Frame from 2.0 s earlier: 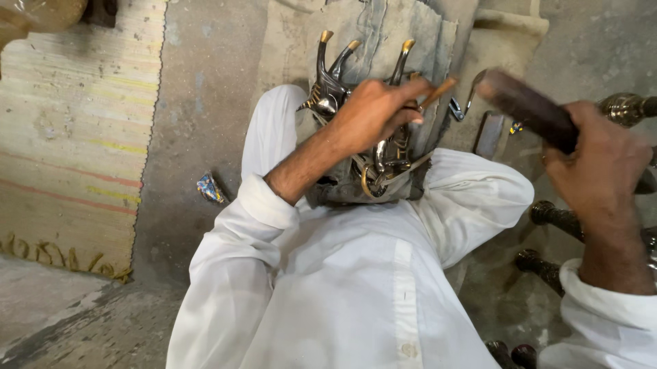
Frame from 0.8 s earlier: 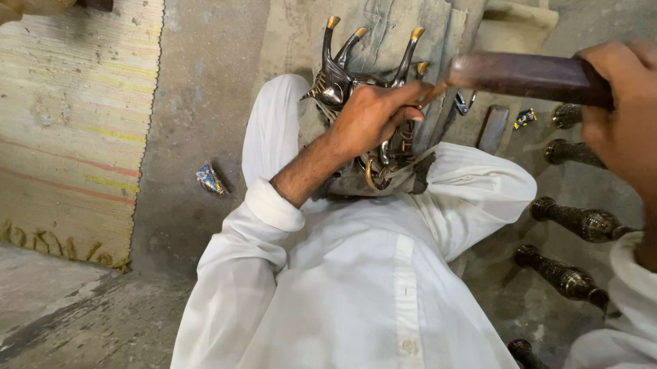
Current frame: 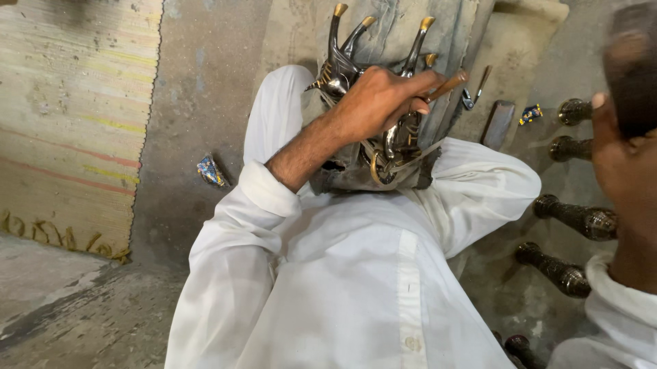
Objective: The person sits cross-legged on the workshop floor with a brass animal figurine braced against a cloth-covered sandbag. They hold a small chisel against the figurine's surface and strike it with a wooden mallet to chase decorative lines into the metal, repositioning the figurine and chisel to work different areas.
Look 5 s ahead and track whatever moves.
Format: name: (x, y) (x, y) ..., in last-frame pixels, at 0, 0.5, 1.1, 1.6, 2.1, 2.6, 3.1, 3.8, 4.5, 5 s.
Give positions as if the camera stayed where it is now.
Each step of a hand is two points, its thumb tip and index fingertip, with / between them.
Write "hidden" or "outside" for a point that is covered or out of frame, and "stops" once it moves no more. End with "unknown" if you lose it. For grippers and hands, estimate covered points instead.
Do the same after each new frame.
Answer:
small chisel: (440, 89) (421, 81) (446, 99) (451, 105) (433, 95) (414, 81) (424, 86) (423, 90) (397, 92) (416, 83)
dark wooden mallet stick: (631, 70) (523, 58) (616, 56) (607, 95) (551, 80) (542, 21) (609, 27) (586, 40) (465, 42) (530, 20)
left hand: (433, 110)/(438, 84) (421, 105)/(416, 76) (434, 118)/(438, 92) (435, 119)/(447, 96) (427, 111)/(430, 86) (417, 104)/(409, 81) (423, 109)/(420, 82) (417, 107)/(426, 76) (413, 110)/(401, 89) (419, 108)/(413, 77)
right hand: (589, 122)/(605, 104) (582, 77)/(588, 53) (584, 100)/(595, 90) (579, 134)/(589, 118) (592, 104)/(601, 89) (585, 78)/(573, 37) (581, 77)/(582, 48) (591, 86)/(588, 66) (551, 46)/(526, 14) (584, 56)/(563, 26)

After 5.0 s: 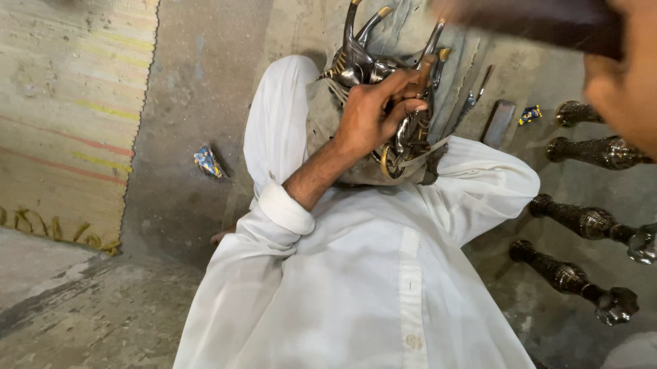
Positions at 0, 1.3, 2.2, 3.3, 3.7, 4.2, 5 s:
small chisel: (422, 79) (390, 92) (411, 90) (403, 90) (386, 105) (397, 102) (426, 98)
dark wooden mallet stick: (539, 21) (460, 46) (490, 48) (550, 42) (442, 66) (491, 59) (540, 60)
left hand: (423, 104)/(420, 72) (403, 105)/(390, 91) (416, 111)/(409, 83) (412, 111)/(404, 88) (406, 115)/(388, 109) (410, 119)/(394, 107) (421, 119)/(418, 94)
right hand: (589, 58)/(572, 28) (531, 47)/(509, 15) (578, 59)/(546, 20) (579, 68)/(567, 50) (530, 61)/(510, 41) (559, 61)/(549, 40) (595, 91)/(585, 76)

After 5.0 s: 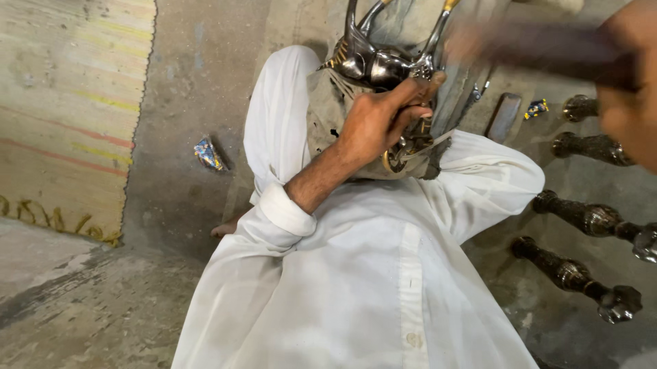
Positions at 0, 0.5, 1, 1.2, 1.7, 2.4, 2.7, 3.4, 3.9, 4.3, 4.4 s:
small chisel: (430, 90) (437, 95) (406, 106) (395, 105) (402, 102) (427, 103) (431, 104) (425, 101) (401, 117) (379, 113) (389, 132)
dark wooden mallet stick: (549, 51) (542, 78) (484, 72) (463, 73) (519, 55) (525, 70) (593, 55) (592, 58) (477, 89) (538, 78) (561, 74)
left hand: (425, 112)/(422, 87) (428, 113)/(429, 89) (413, 118)/(405, 98) (409, 117)/(396, 99) (413, 120)/(396, 107) (424, 121)/(420, 103) (410, 123)/(430, 96) (421, 122)/(419, 100) (411, 127)/(403, 92) (399, 122)/(386, 119) (409, 139)/(398, 134)
right hand: (605, 85)/(596, 69) (597, 95)/(596, 71) (579, 78)/(564, 51) (562, 84)/(550, 57) (577, 70)/(576, 39) (588, 93)/(583, 73) (597, 97)/(595, 82) (592, 99)/(591, 83) (573, 105)/(552, 62) (536, 113)/(573, 82) (533, 113)/(561, 89)

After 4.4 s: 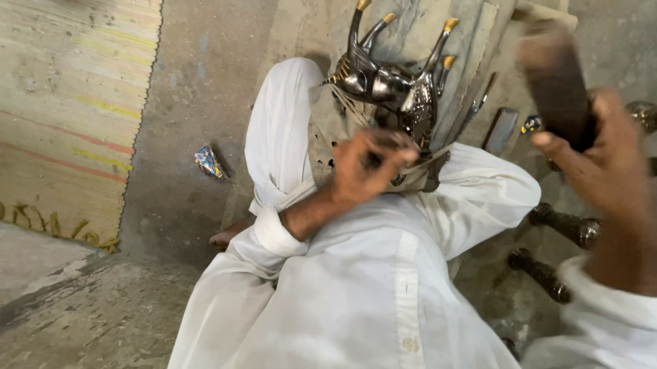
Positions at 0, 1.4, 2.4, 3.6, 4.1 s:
small chisel: (388, 144) (425, 69) (407, 75) (446, 93) (430, 77)
dark wooden mallet stick: (556, 90) (475, 175) (509, 14) (573, 94) (570, 45)
left hand: (408, 150)/(397, 145) (419, 98)/(421, 69) (420, 95)/(402, 78) (429, 106)/(441, 89) (425, 101)/(424, 74)
right hand: (529, 128)/(556, 105) (454, 160)/(449, 153) (566, 71)/(571, 27) (579, 129)/(595, 109) (563, 93)/(586, 57)

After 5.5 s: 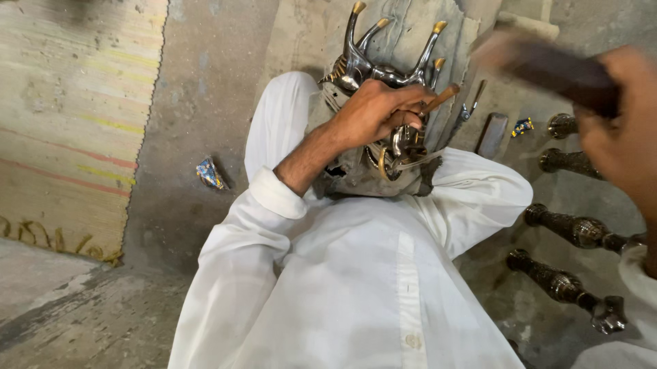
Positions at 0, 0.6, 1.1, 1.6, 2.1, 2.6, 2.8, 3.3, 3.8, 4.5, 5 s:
small chisel: (436, 101) (420, 89) (413, 88) (443, 108) (421, 94) (414, 90) (409, 96) (430, 105) (425, 113) (411, 100) (403, 98)
dark wooden mallet stick: (554, 72) (517, 60) (533, 48) (546, 107) (582, 80) (557, 36) (496, 74) (532, 88) (527, 139) (495, 76) (491, 78)
left hand: (422, 121)/(431, 96) (415, 114)/(417, 86) (415, 113)/(409, 87) (429, 126)/(440, 105) (416, 120)/(417, 91) (414, 117)/(409, 90) (411, 116)/(407, 87) (423, 127)/(426, 102) (412, 125)/(432, 106) (411, 125)/(407, 102) (408, 124)/(398, 102)
right hand: (584, 106)/(583, 84) (568, 95)/(563, 63) (575, 80)/(568, 51) (584, 137)/(582, 115) (567, 112)/(584, 94) (558, 69)/(559, 29) (560, 96)/(556, 68) (574, 101)/(571, 84) (559, 163)/(571, 146) (560, 100)/(551, 63) (552, 99)/(539, 76)

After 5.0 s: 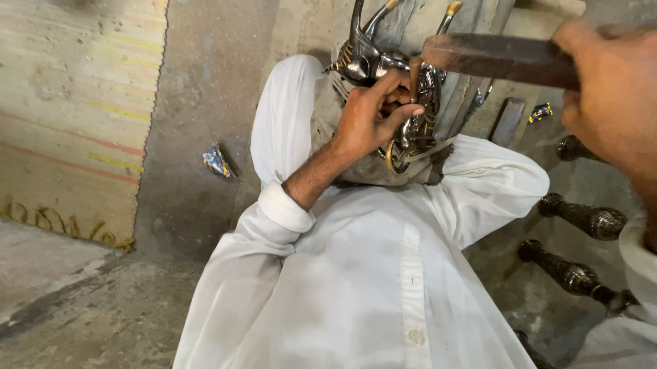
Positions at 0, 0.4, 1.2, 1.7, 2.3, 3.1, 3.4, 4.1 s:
small chisel: (415, 82) (429, 93) (454, 102) (440, 97) (426, 96) (456, 123) (444, 105) (358, 56)
dark wooden mallet stick: (509, 59) (576, 61) (553, 114) (535, 93) (544, 68) (542, 133) (636, 136) (471, 178)
left hand: (419, 110)/(409, 87) (427, 117)/(430, 82) (436, 124)/(444, 101) (430, 119)/(433, 94) (421, 118)/(423, 93) (434, 138)/(452, 115) (432, 129)/(434, 103) (373, 87)/(367, 62)
right hand: (576, 82)/(562, 57) (582, 86)/(597, 62) (580, 144)/(591, 130) (570, 117)/(588, 100) (579, 96)/(592, 78) (572, 152)/(588, 133) (595, 143)/(604, 131) (454, 159)/(459, 159)

